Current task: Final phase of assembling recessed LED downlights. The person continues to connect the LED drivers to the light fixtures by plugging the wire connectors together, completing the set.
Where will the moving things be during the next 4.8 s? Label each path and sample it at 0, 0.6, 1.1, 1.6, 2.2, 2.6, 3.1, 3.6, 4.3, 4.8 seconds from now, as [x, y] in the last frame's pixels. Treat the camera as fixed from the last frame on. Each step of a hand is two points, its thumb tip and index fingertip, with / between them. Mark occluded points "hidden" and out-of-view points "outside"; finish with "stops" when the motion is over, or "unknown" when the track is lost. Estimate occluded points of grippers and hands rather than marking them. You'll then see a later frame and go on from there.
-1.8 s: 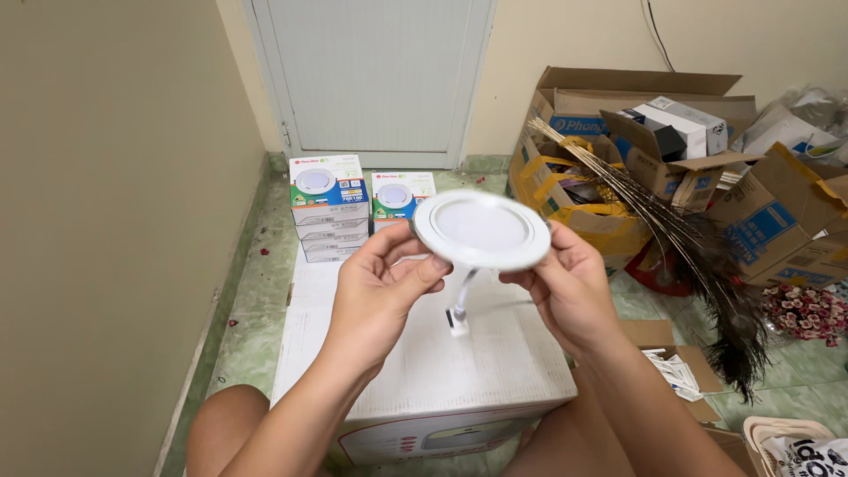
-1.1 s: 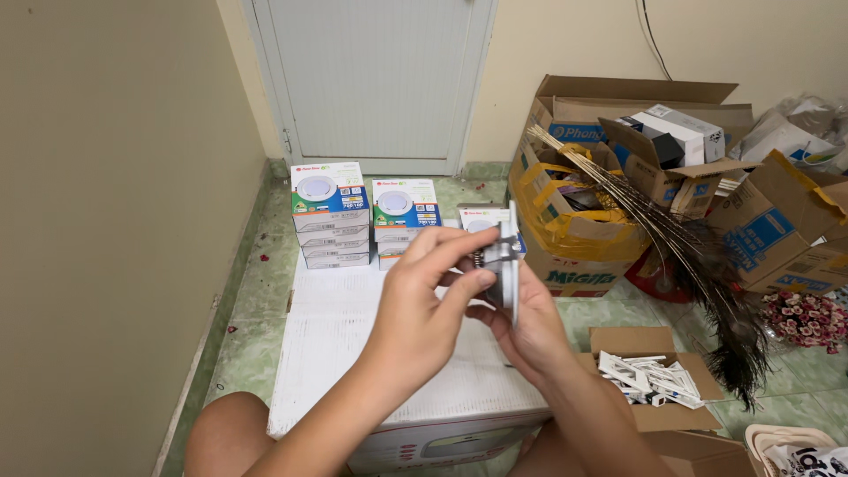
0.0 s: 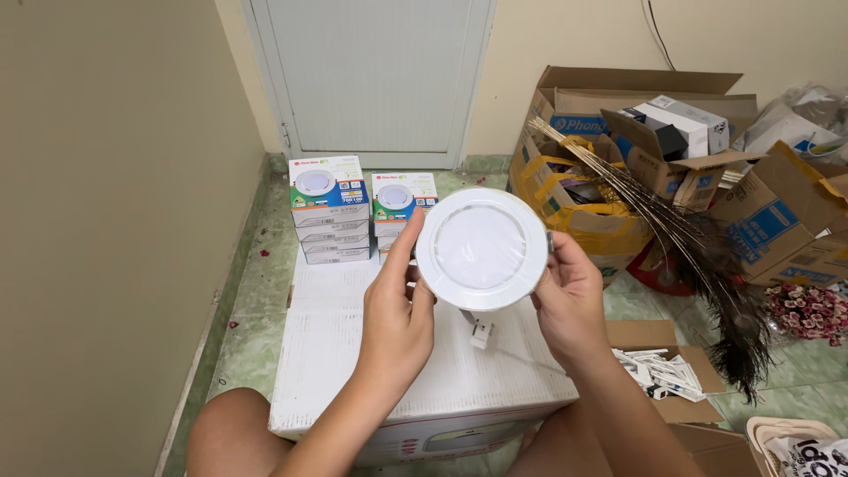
round white LED downlight: [481, 249] [452, 272] [481, 249] [471, 257] [473, 241] [483, 255] [473, 248] [481, 251] [480, 248] [469, 243]
white LED driver with cable: [481, 334] [535, 398] [456, 342] [473, 407] [470, 374] [461, 348] [477, 390] [491, 339] [464, 320] [465, 355]
left hand: [420, 277]/[411, 224] [458, 311]/[439, 257] [448, 283]/[432, 249] [449, 280]/[425, 269] [457, 279]/[428, 252] [465, 277]/[437, 241] [458, 269]/[427, 246] [438, 256]/[439, 250] [446, 276]/[425, 240] [445, 281]/[434, 269]
right hand: [526, 255]/[524, 241] [470, 272]/[473, 250] [530, 257]/[525, 217] [508, 274]/[510, 273] [503, 274]/[510, 252] [505, 288]/[526, 247] [518, 267]/[528, 224] [545, 250]/[519, 260] [522, 269]/[530, 244] [503, 274]/[492, 277]

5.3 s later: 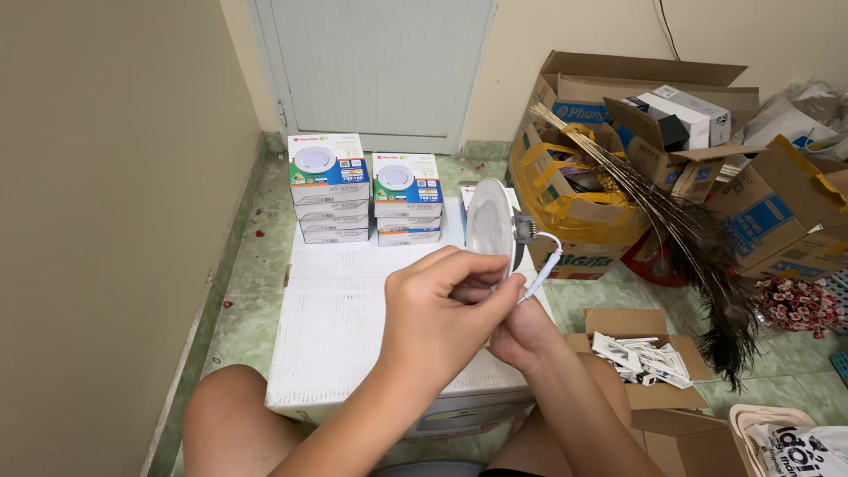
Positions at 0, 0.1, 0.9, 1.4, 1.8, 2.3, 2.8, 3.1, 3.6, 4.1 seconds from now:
round white LED downlight: [496, 229] [496, 227] [479, 225] [481, 238] [486, 252] [441, 283] [405, 308] [405, 308] [405, 308] hidden
white LED driver with cable: [479, 334] [483, 333] [440, 333] [437, 350] [461, 390] [445, 315] [449, 300] [453, 300] [455, 305] [463, 309]
left hand: [514, 278]/[501, 260] [502, 275]/[487, 257] [449, 258]/[444, 243] [457, 277]/[463, 273] [493, 399]/[496, 378] [426, 297]/[464, 299] [429, 285]/[461, 282] [439, 286]/[457, 281] [457, 296]/[455, 292] [446, 305]/[451, 292]
right hand: [482, 271]/[453, 269] [480, 266]/[453, 262] [507, 264]/[508, 268] [519, 272]/[522, 278] [519, 275]/[517, 268] [454, 336]/[460, 329] [467, 329]/[460, 325] [470, 318]/[468, 303] [459, 324]/[457, 318] [475, 320]/[453, 331]

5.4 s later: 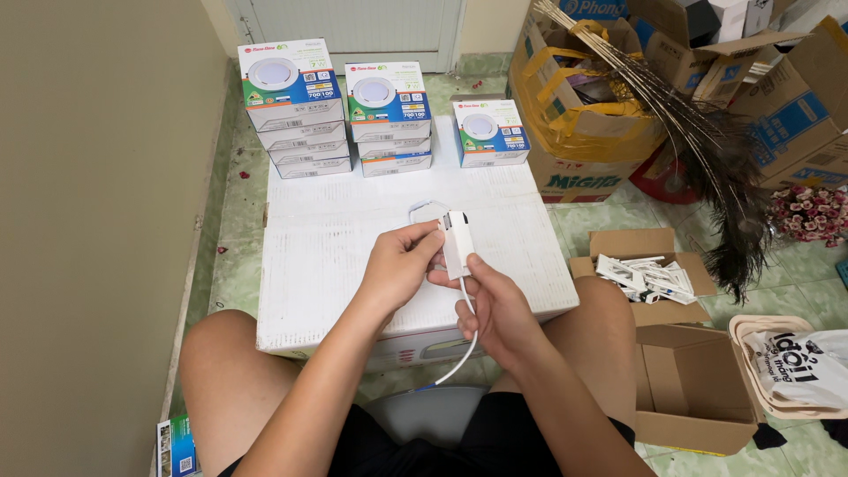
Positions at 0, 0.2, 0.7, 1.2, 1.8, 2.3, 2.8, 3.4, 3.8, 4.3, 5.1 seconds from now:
white LED driver with cable: [457, 244] [454, 242] [452, 245] [445, 245] [442, 245] [424, 238] [426, 247] [420, 241] [445, 213] [409, 194] [404, 247]
left hand: [445, 238]/[447, 232] [443, 232]/[444, 233] [452, 247]/[446, 249] [441, 245]/[440, 245] [460, 247]/[436, 240] [417, 237]/[434, 234] [437, 240]/[430, 243] [429, 234]/[397, 228] [456, 254]/[424, 225] [431, 206]/[408, 208] [407, 235]/[397, 241]
right hand: [472, 259]/[442, 270] [466, 255]/[445, 273] [448, 270]/[456, 266] [452, 269]/[456, 266] [442, 281]/[461, 263] [418, 374]/[413, 378] [487, 299]/[476, 294] [449, 263]/[425, 234] [435, 230]/[453, 217] [421, 236]/[433, 212] [465, 248]/[459, 244]

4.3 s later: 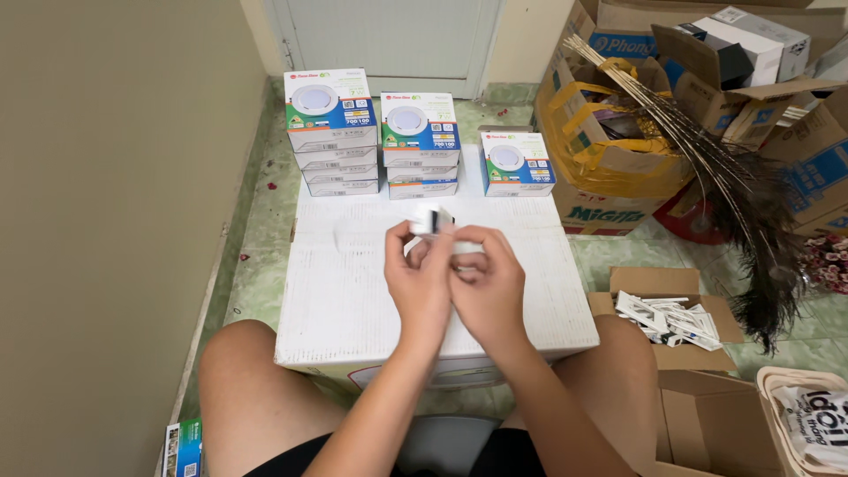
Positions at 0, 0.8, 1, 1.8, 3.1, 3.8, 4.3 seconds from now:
round white LED downlight: [437, 278] [437, 278] [433, 272] [444, 284] [452, 338] [437, 326] [446, 325]
white LED driver with cable: [432, 221] [422, 270] [438, 294] [405, 308] [434, 332] [410, 320] [404, 324]
left hand: [454, 234]/[430, 234] [426, 260]/[415, 264] [449, 298]/[418, 290] [424, 309]/[403, 289] [460, 342]/[434, 279] [441, 325]/[424, 269] [439, 322]/[422, 272]
right hand: [441, 262]/[454, 241] [483, 277]/[477, 271] [454, 252]/[462, 241] [475, 298]/[479, 262] [474, 287]/[465, 265] [495, 291]/[472, 274] [493, 333]/[492, 319]

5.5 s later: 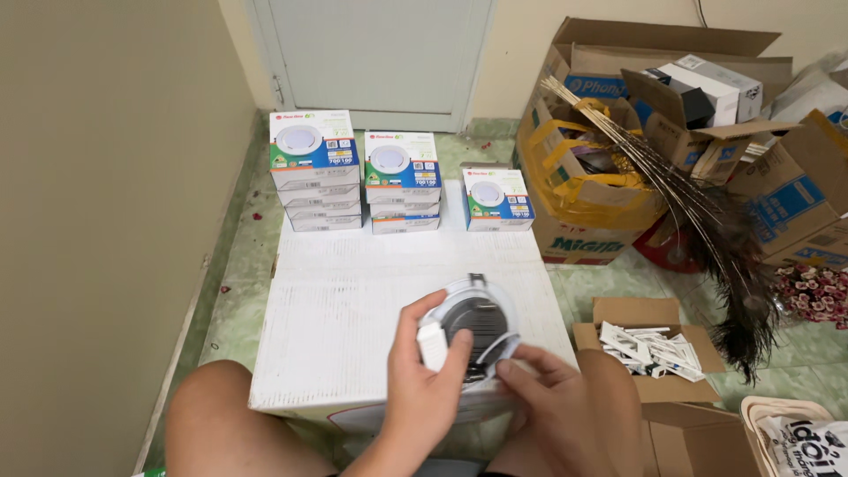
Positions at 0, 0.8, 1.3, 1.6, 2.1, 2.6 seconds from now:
round white LED downlight: [473, 329] [572, 321] [600, 366] [603, 350] [533, 333] [476, 322]
white LED driver with cable: [432, 344] [544, 303] [595, 355] [597, 341] [528, 332] [451, 323]
white and blue downlight box: [496, 199] [496, 199] [502, 200] [517, 227] [437, 348] [403, 376]
left hand: [462, 335]/[446, 301] [546, 211]/[519, 195] [530, 202]/[468, 184] [523, 231]/[496, 187] [457, 290]/[465, 306] [427, 311]/[429, 305]
right hand: [503, 372]/[505, 353] [591, 355]/[599, 325] [621, 390]/[620, 370] [623, 382]/[620, 354] [560, 357]/[539, 317] [499, 345]/[490, 307]

